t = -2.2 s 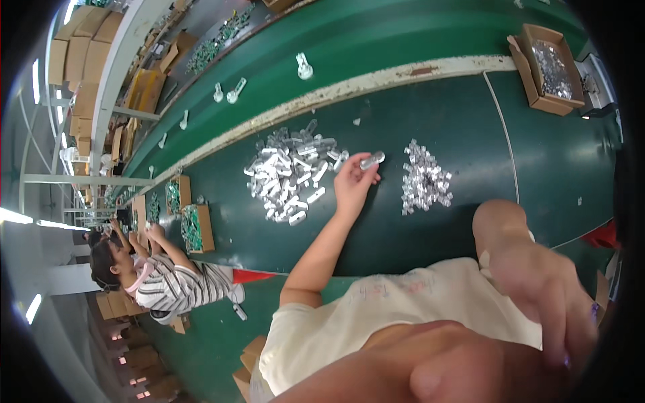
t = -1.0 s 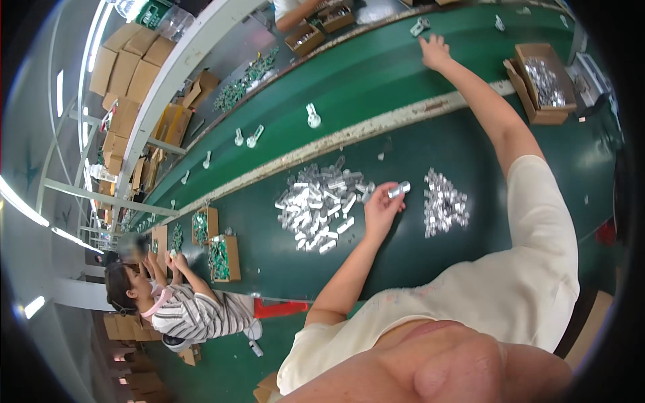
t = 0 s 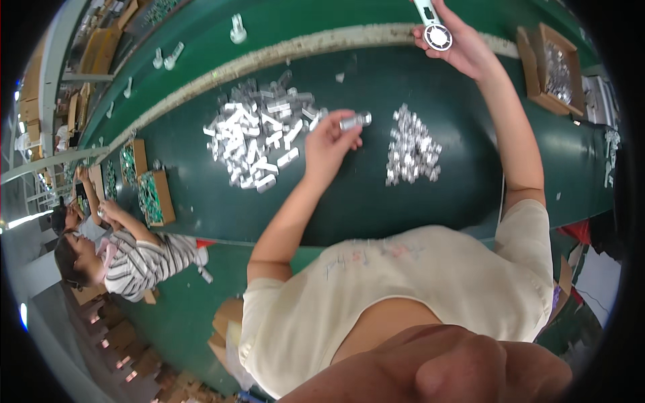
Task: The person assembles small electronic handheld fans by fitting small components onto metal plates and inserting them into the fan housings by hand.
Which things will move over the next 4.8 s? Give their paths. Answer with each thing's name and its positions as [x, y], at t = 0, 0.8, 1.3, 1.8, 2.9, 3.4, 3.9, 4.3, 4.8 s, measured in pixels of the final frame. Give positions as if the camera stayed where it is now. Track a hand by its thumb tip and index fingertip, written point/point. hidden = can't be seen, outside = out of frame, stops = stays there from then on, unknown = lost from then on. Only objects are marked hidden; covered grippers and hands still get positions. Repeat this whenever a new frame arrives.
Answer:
oblong silver metal plate: [355, 122] [394, 141] [397, 148] [401, 151] [395, 149] [388, 145] hidden hidden hidden
mint green fan housing: [432, 24] [415, 137] [412, 146] [410, 148] [370, 156] [349, 147] hidden hidden hidden
oblong silver metal plate: hidden hidden hidden hidden hidden hidden hidden [350, 127] [370, 138]
left hand: [357, 130]/[352, 115] [385, 152]/[380, 125] [390, 163]/[389, 133] [396, 172]/[393, 143] [386, 160]/[378, 135] [375, 147]/[357, 128] [302, 133]/[300, 128] [344, 133]/[345, 122] [372, 149]/[366, 128]
right hand: [440, 8]/[421, 17] [419, 151]/[417, 121] [417, 156]/[416, 128] [420, 158]/[420, 127] [415, 163]/[411, 127] [403, 143]/[396, 124] [368, 1]/[370, 3] [401, 114]/[401, 103] [413, 120]/[405, 110]

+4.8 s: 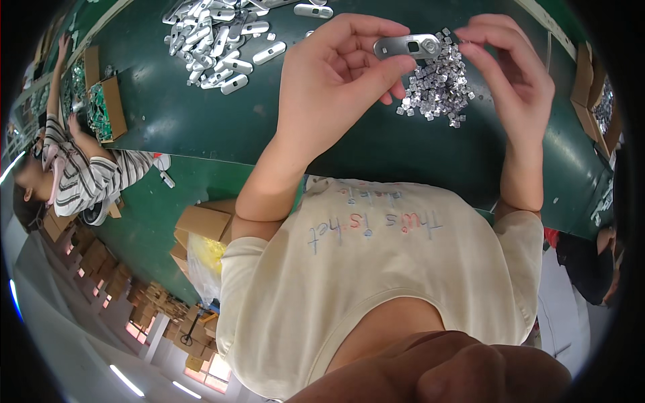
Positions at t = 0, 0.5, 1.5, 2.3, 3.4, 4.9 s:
oblong silver metal plate: [406, 46] [410, 57] [415, 75] [374, 34] [431, 68] hidden
left hand: [405, 63]/[402, 32] [384, 58]/[396, 43] [411, 89]/[418, 59] [371, 50]/[368, 26] [408, 82]/[412, 41] [328, 37]/[341, 24]
right hand: [468, 49]/[462, 32] [444, 63]/[437, 47] [451, 98]/[439, 75] unknown

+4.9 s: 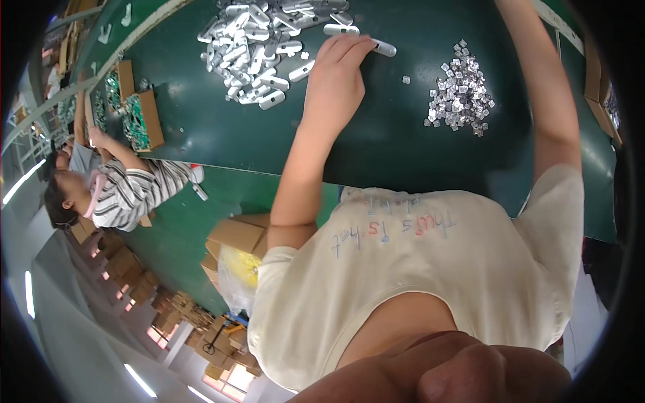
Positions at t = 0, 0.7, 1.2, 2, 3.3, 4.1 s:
oblong silver metal plate: [379, 46] [381, 42] [439, 72] [431, 71] [388, 21] [401, 28]
left hand: [355, 56]/[366, 43] [370, 34]/[365, 15] [427, 78]/[423, 54] [426, 77]/[421, 61] [392, 30]/[390, 14] [404, 39]/[403, 21]
right hand: outside [422, 75]/[418, 67] [463, 71]/[471, 54] [450, 69]/[447, 55] outside outside

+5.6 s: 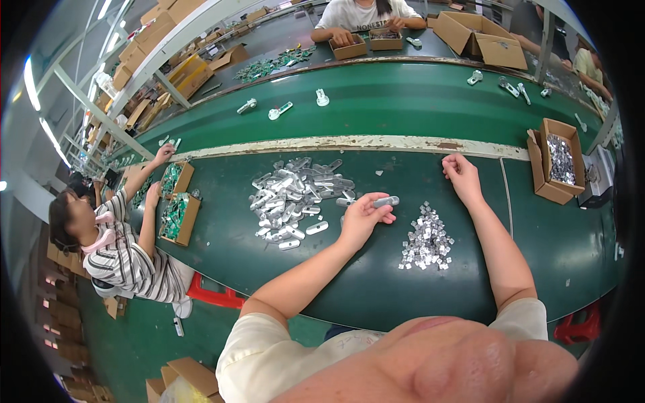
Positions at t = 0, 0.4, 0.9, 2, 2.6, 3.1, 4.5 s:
oblong silver metal plate: [385, 203] [390, 204] [392, 204] [392, 207] [397, 207] [403, 219] [397, 223]
mint green fan housing: [475, 78] [475, 78] [475, 78] [442, 108] [415, 177] [384, 208] [391, 215]
left hand: [387, 207]/[387, 196] [392, 209]/[392, 198] [394, 210]/[394, 198] [393, 213]/[394, 202] [397, 213]/[399, 198] [399, 226]/[400, 209] [388, 217]/[384, 202]

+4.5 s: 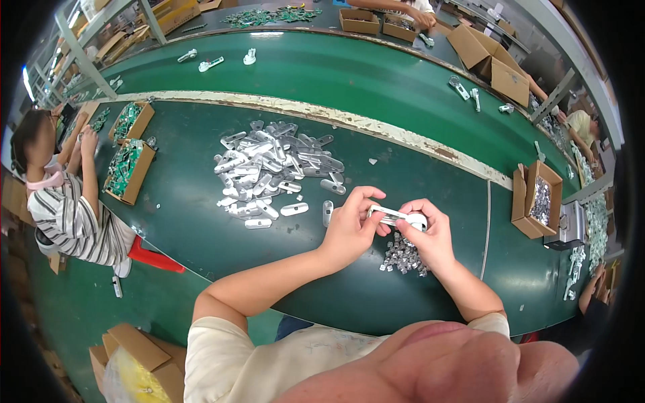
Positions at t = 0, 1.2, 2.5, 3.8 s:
mint green fan housing: [400, 216] hidden hidden [350, 61]
oblong silver metal plate: hidden hidden [404, 225] [386, 222]
mint green fan housing: [459, 88] hidden hidden [389, 82]
left hand: [381, 212]/[380, 195] [346, 183]/[346, 175] [396, 234]/[398, 214] [385, 230]/[386, 215]
right hand: [399, 222]/[403, 213] [408, 223]/[413, 218] [416, 229]/[415, 214] [392, 94]/[395, 70]

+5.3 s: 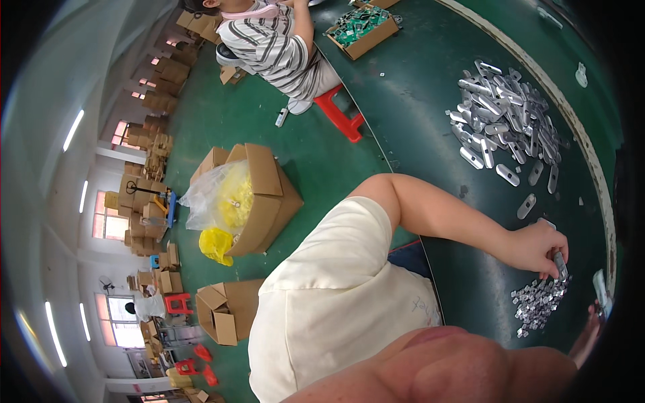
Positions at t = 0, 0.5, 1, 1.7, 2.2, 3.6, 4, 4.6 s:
oblong silver metal plate: [560, 265] [565, 264] [558, 287] [554, 273] [551, 279] hidden hidden hidden
mint green fan housing: hidden [595, 294] [560, 296] [562, 277] [558, 284] hidden hidden hidden
oblong silver metal plate: hidden hidden hidden hidden hidden [549, 227] [566, 243] [562, 271]
left hand: [552, 277]/[558, 263] [557, 275]/[566, 258] [550, 286]/[563, 272] [554, 264]/[562, 260] [551, 268]/[562, 256] [551, 228]/[551, 221] [562, 247]/[570, 241] [562, 265]/[569, 254]

